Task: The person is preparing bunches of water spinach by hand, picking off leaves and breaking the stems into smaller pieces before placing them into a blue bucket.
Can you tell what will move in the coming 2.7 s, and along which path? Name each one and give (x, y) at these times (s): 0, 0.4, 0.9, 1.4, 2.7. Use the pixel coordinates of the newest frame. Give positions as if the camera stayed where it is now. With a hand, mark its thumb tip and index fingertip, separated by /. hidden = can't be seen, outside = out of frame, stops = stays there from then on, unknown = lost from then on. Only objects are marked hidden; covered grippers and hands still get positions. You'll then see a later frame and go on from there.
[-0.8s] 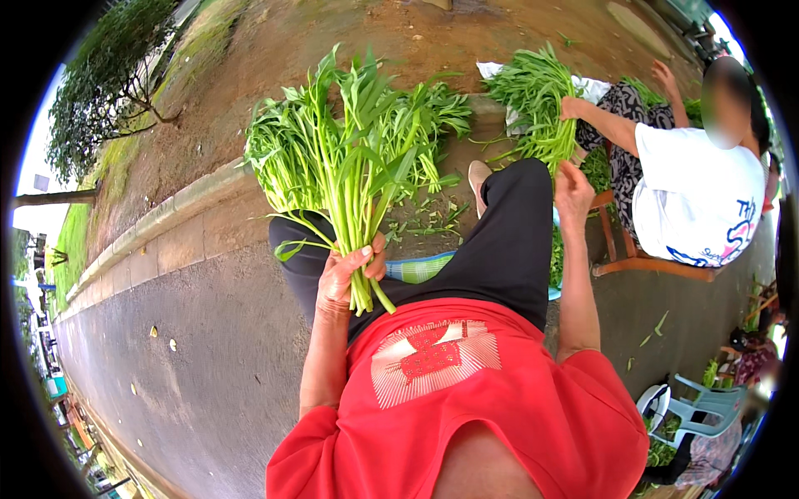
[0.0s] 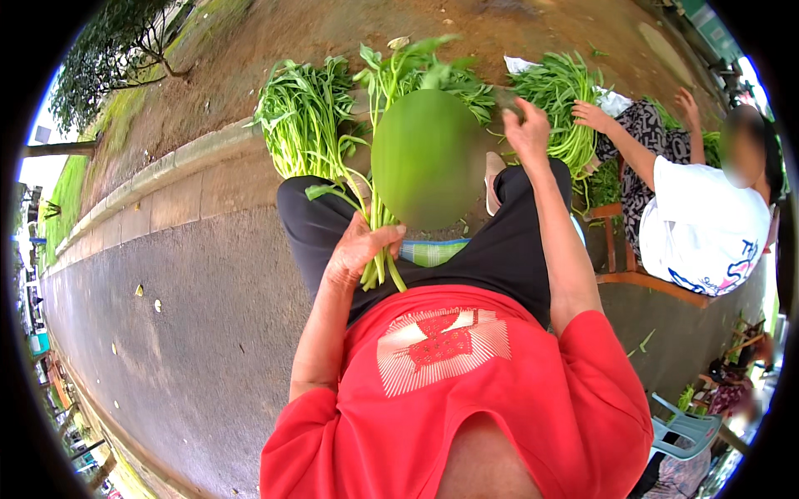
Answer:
bunch of long-stemmed water spinach: (399, 162) (445, 137) (453, 149) (435, 140) (357, 133)
left hand: (402, 231)/(403, 218) (408, 188)/(407, 161) (449, 245)/(425, 197) (454, 214)/(453, 201) (421, 159)/(410, 143)
right hand: (501, 113)/(509, 101) (415, 203)/(407, 180) (440, 178)/(428, 167) (421, 173)/(408, 160) (455, 185)/(428, 173)

